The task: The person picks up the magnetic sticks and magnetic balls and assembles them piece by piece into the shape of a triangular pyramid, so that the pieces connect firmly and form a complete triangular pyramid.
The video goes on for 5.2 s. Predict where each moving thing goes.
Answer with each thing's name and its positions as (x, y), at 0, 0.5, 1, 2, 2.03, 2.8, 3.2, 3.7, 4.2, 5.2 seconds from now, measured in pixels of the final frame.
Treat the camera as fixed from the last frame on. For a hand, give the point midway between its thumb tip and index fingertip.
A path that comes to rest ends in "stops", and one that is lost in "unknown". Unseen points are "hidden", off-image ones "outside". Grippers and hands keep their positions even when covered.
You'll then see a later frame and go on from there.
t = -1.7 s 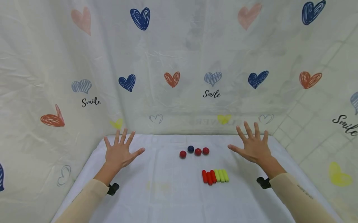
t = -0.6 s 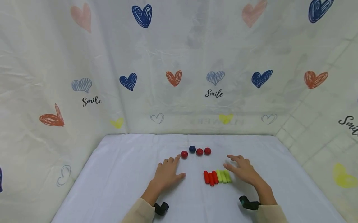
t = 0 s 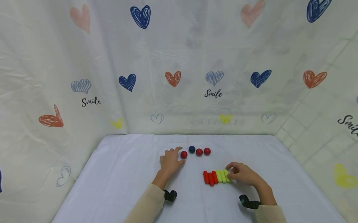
red magnetic ball: (184, 155) (184, 154) (181, 157) (183, 160) (182, 160) (182, 165) (178, 167) (173, 167) stops
yellow magnetic stick: (228, 176) (230, 168) (228, 163) (196, 160) (196, 160) (192, 165) (188, 166) (183, 168) stops
left hand: (188, 155) (189, 155) (187, 157) (188, 161) (188, 161) (190, 165) (186, 168) (181, 169) stops
right hand: (232, 174) (234, 169) (233, 165) (202, 161) (202, 161) (198, 165) (201, 162) (215, 151) stops

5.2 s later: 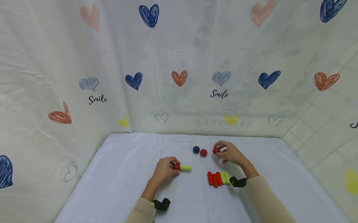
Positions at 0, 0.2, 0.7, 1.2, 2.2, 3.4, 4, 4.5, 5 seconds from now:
red magnetic ball: (176, 167) (176, 167) (176, 167) (176, 167) (175, 167) (174, 177) stops
red magnetic ball: (216, 151) (215, 152) (205, 158) (195, 165) (194, 165) (182, 160) stops
yellow magnetic stick: (186, 168) (186, 167) (185, 167) (185, 166) (185, 166) (178, 167) stops
yellow magnetic stick: (227, 178) (227, 178) (227, 178) hidden hidden (231, 173) (230, 169) (216, 163) (195, 163)
right hand: (220, 152) (218, 153) (209, 159) (199, 167) (204, 161) (234, 170) (233, 169) (219, 162) (199, 163)

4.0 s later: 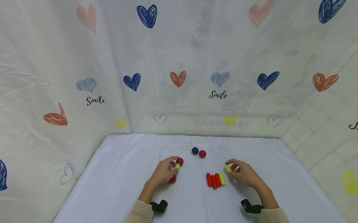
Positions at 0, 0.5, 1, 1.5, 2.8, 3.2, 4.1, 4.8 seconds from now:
red magnetic ball: (173, 179) (173, 179) (173, 179) (173, 179) (184, 186) (186, 187) (187, 184) (187, 183)
yellow magnetic stick: (177, 168) (177, 168) (177, 168) (177, 169) (181, 176) stops
yellow magnetic stick: (229, 170) (215, 165) (194, 165) (187, 169) (188, 170) (188, 170) (186, 169) (185, 168)
right hand: (233, 170) (218, 164) (198, 165) (190, 168) (192, 170) (193, 168) (210, 151) (206, 154)

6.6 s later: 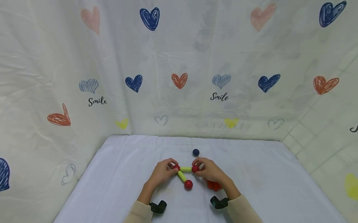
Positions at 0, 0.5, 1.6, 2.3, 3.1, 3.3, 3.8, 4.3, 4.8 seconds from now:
yellow magnetic stick: (223, 180) (223, 180) (224, 180) (228, 180) (208, 171) (203, 168) (195, 169) stops
right hand: (198, 171) (205, 167) (228, 177) (230, 177) (212, 167) (206, 165) (199, 166) (199, 168) (198, 170)

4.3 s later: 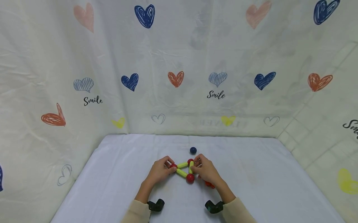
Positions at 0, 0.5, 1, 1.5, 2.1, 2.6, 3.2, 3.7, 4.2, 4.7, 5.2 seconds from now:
red magnetic ball: (190, 162) (190, 162) (190, 161) (189, 160) (185, 158) stops
red magnetic stick: (216, 181) (216, 181) (216, 181) (216, 181) (216, 180) (218, 177) (217, 175) (214, 168) (201, 166) (194, 166) (194, 167)
right hand: (197, 166) (196, 168) (197, 168) (211, 161) (220, 177) (221, 174) (220, 176) (218, 167) (204, 164) (198, 168) (208, 167)

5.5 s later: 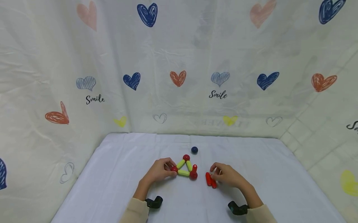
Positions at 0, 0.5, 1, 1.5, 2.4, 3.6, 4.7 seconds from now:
red magnetic ball: (193, 176) (191, 182) (186, 187) (184, 188) (180, 190) (174, 181) (174, 177)
red magnetic ball: (174, 170) (174, 169) (174, 169) (174, 169) (175, 169) (180, 163) (185, 161)
red magnetic ball: (186, 158) (190, 162) (193, 168) (193, 170) (193, 174) (194, 177) (194, 179)
yellow magnetic stick: (183, 173) (182, 175) (180, 177) (178, 178) (176, 178) (178, 170) (180, 168)
yellow magnetic stick: (181, 164) (182, 166) (183, 169) (183, 170) (184, 172) (187, 170) (189, 169)
yellow magnetic stick: (190, 166) (190, 169) (190, 174) (189, 178) (187, 181) (185, 179) (184, 177)
red magnetic stick: (195, 168) (192, 175) (188, 180) (185, 181) (181, 183) (175, 175) (173, 170)
red magnetic stick: (213, 181) (218, 178) (217, 173) (213, 166) (195, 166) (195, 170) (195, 172)
right hand: (216, 176) (220, 175) (220, 174) (216, 164) (199, 166) (198, 172) (211, 179)

